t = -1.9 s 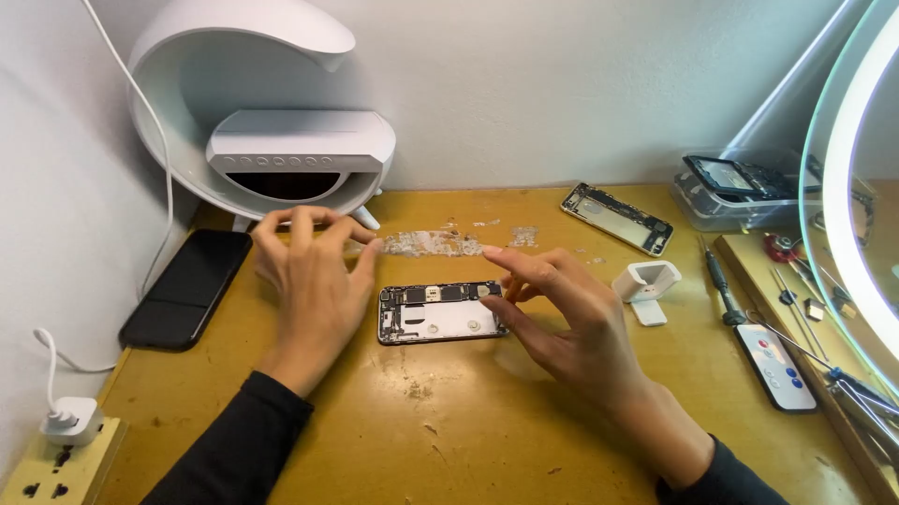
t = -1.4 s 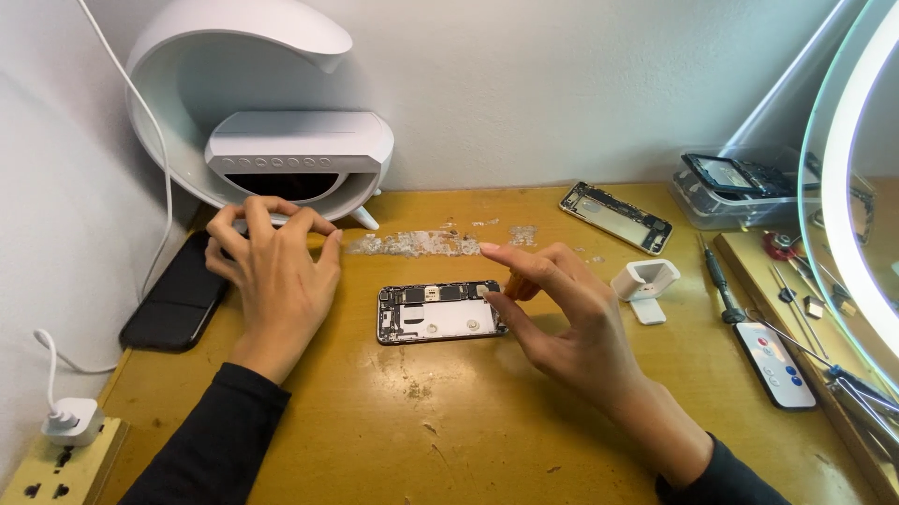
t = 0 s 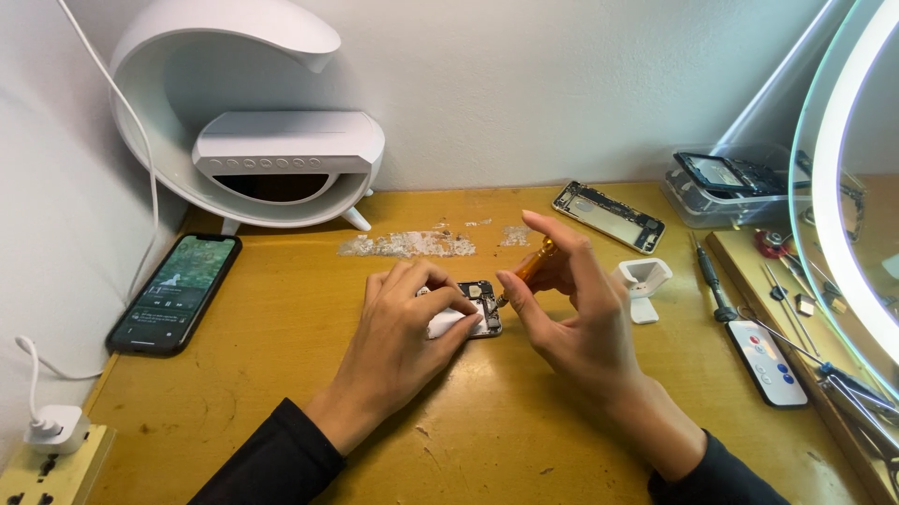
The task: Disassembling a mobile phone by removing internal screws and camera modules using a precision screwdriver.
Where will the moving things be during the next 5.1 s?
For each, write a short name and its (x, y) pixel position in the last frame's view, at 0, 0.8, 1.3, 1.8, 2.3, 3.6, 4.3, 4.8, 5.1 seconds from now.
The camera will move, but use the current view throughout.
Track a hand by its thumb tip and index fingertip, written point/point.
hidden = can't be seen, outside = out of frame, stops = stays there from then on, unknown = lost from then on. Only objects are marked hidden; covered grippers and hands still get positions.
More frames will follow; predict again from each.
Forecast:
orange precision screwdriver: (525, 271) (546, 254) (586, 230) (621, 213) (708, 184) (694, 220) (643, 272) (536, 303) (571, 244)
small white phone stand: (643, 286) (643, 286) (643, 286) (643, 286) (643, 286) (643, 286) (599, 294) (488, 294) (487, 294)
left hand: (474, 322)/(471, 316) (482, 312)/(476, 308) (507, 267)/(505, 264) (510, 265)/(506, 260) (551, 299)/(532, 270) (526, 298)/(516, 258) (425, 361)/(401, 317) (422, 342)/(407, 331) (448, 337)/(434, 326)
right hand: (505, 278)/(528, 213) (522, 262)/(560, 204) (565, 226)/(612, 180) (608, 211)/(658, 158) (690, 176)/(739, 139) (673, 227)/(671, 190) (602, 303)/(595, 282) (500, 327)/(483, 290) (571, 237)/(540, 244)

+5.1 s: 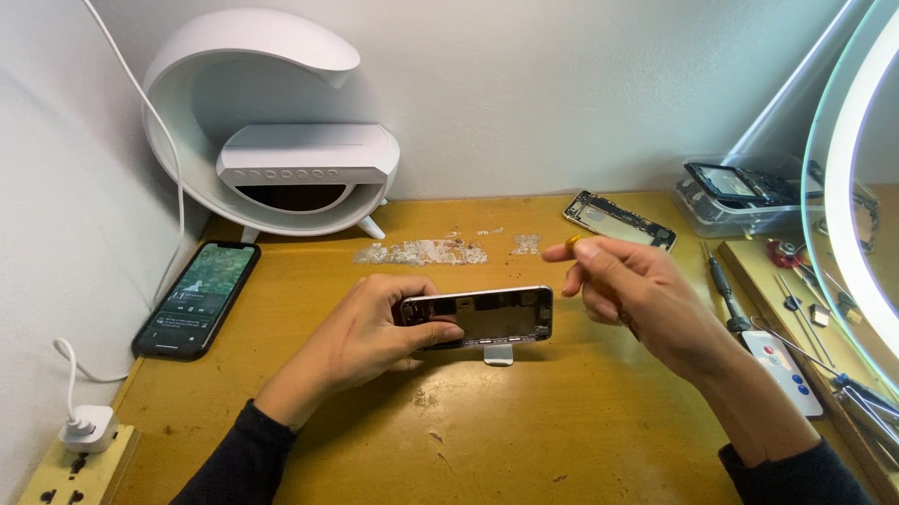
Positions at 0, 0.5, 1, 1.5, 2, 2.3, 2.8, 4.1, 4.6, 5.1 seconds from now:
opened phone chassis: (478, 318) (499, 331) stops
orange precision screwdriver: (582, 252) (572, 282) (549, 305) (549, 305) (550, 309) (547, 311) (548, 312) (555, 302) (549, 313) (552, 304)
left hand: (460, 343)/(446, 332) (478, 344)/(461, 332) (483, 319)/(463, 336) (478, 310)/(463, 335) (477, 311)/(462, 334) (476, 312)/(461, 334) (477, 313)/(463, 333) (486, 331)/(462, 292) (497, 347)/(506, 305) (515, 356)/(504, 329)
right hand: (582, 246)/(551, 253) (565, 264)/(571, 227) (533, 296)/(536, 252) (533, 296)/(535, 255) (530, 297)/(536, 257) (533, 302)/(525, 263) (529, 296)/(523, 257) (549, 290)/(542, 235) (538, 297)/(525, 254) (550, 289)/(543, 239)

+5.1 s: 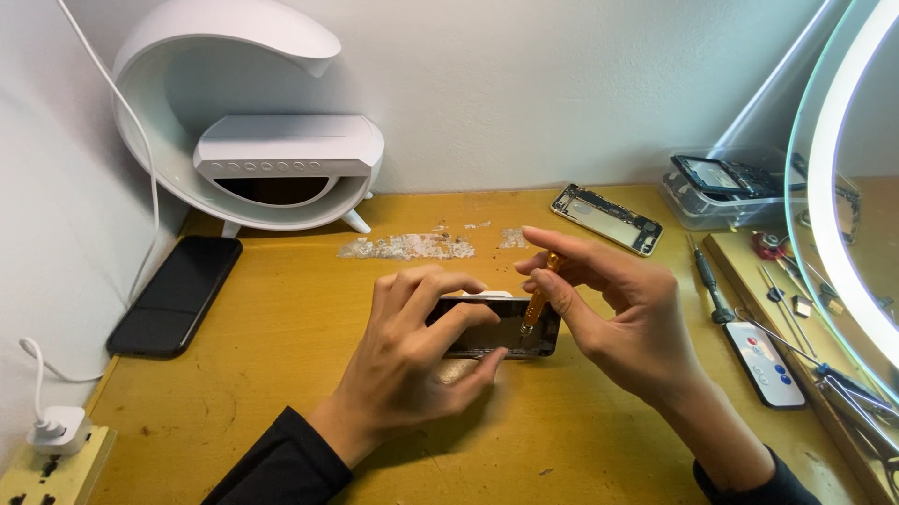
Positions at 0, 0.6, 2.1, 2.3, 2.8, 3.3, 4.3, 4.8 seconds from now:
orange precision screwdriver: (538, 297) (539, 284) (526, 302) (526, 303) (524, 303) (520, 302) (521, 304) (531, 294)
left hand: (500, 351)/(490, 323) (503, 338)/(483, 336) (495, 325)/(482, 318) (495, 325)/(482, 318) (494, 324)/(482, 317) (494, 324)/(479, 317) (487, 324)/(474, 326) (503, 345)/(481, 336)
right hand: (536, 283)/(528, 231) (547, 262)/(549, 216) (517, 287)/(514, 238) (517, 287)/(514, 239) (515, 289)/(506, 241) (510, 293)/(502, 243) (513, 290)/(502, 238) (522, 281)/(523, 229)

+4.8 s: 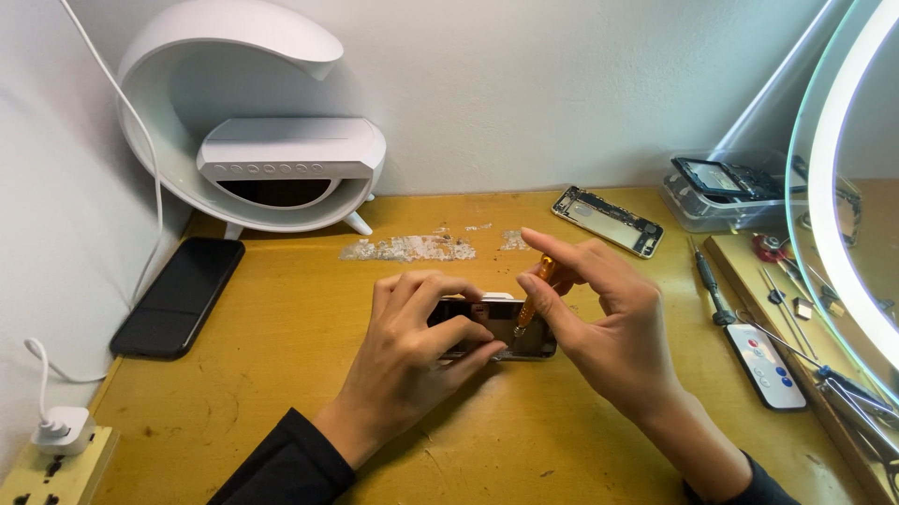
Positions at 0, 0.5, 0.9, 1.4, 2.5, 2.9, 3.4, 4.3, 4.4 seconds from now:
orange precision screwdriver: (532, 296) (533, 293) (541, 284) (523, 301) (520, 300) (510, 306) stops
left hand: (504, 347)/(482, 338) (506, 353)/(483, 342) (495, 339)/(485, 336) (492, 326)/(480, 319) stops
right hand: (523, 283)/(524, 231) (530, 277)/(540, 226) (540, 269)/(555, 220) (516, 288)/(520, 238) (515, 285)/(512, 233) (495, 291)/(493, 240) (508, 291)/(500, 238) (502, 294)/(497, 241) (497, 296)/(497, 245)

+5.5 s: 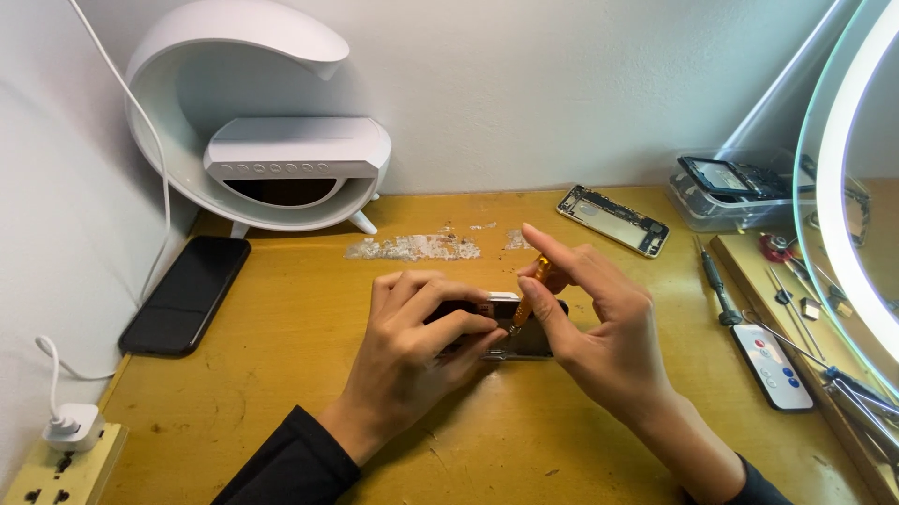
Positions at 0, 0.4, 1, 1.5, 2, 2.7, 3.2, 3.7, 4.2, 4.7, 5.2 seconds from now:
orange precision screwdriver: (528, 296) (543, 284) (538, 285) (512, 308) (522, 301) (618, 240) (615, 243) (618, 243) (521, 302) (503, 308) (501, 311)
left hand: (501, 331)/(487, 328) (506, 343)/(489, 336) (494, 322)/(484, 323) (472, 303)/(468, 298) (475, 306)/(472, 298) (519, 294)/(505, 283) (542, 300)/(531, 289) (543, 297)/(528, 289) (441, 233)/(448, 257) (438, 315)/(433, 322) (439, 318)/(435, 317)
right hand: (525, 284)/(528, 228) (543, 270)/(559, 214) (541, 268)/(558, 215) (509, 295)/(514, 245) (519, 284)/(525, 235) (635, 205)/(649, 172) (632, 209)/(641, 174) (634, 207)/(645, 175) (511, 288)/(522, 239) (496, 298)/(502, 252) (495, 299)/(501, 256)

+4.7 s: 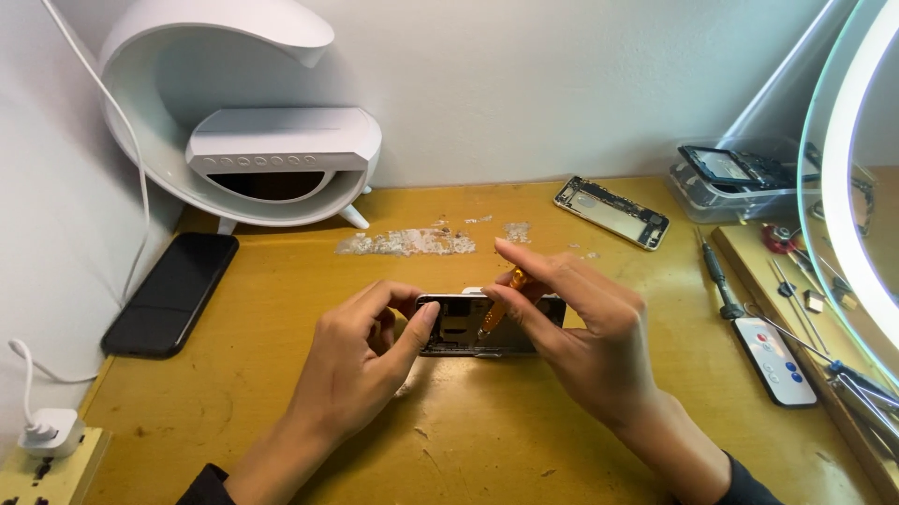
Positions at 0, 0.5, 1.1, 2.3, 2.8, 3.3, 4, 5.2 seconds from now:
orange precision screwdriver: (500, 304) (497, 307) (496, 305) (479, 308) (479, 307) (481, 305) (480, 305) (475, 314)
right hand: (493, 293)/(499, 246) (492, 294)/(497, 249) (487, 290)/(494, 239) (462, 268)/(460, 241) (463, 267)/(464, 241) (466, 266)/(465, 239) (456, 284)/(463, 238) (467, 296)/(457, 251)

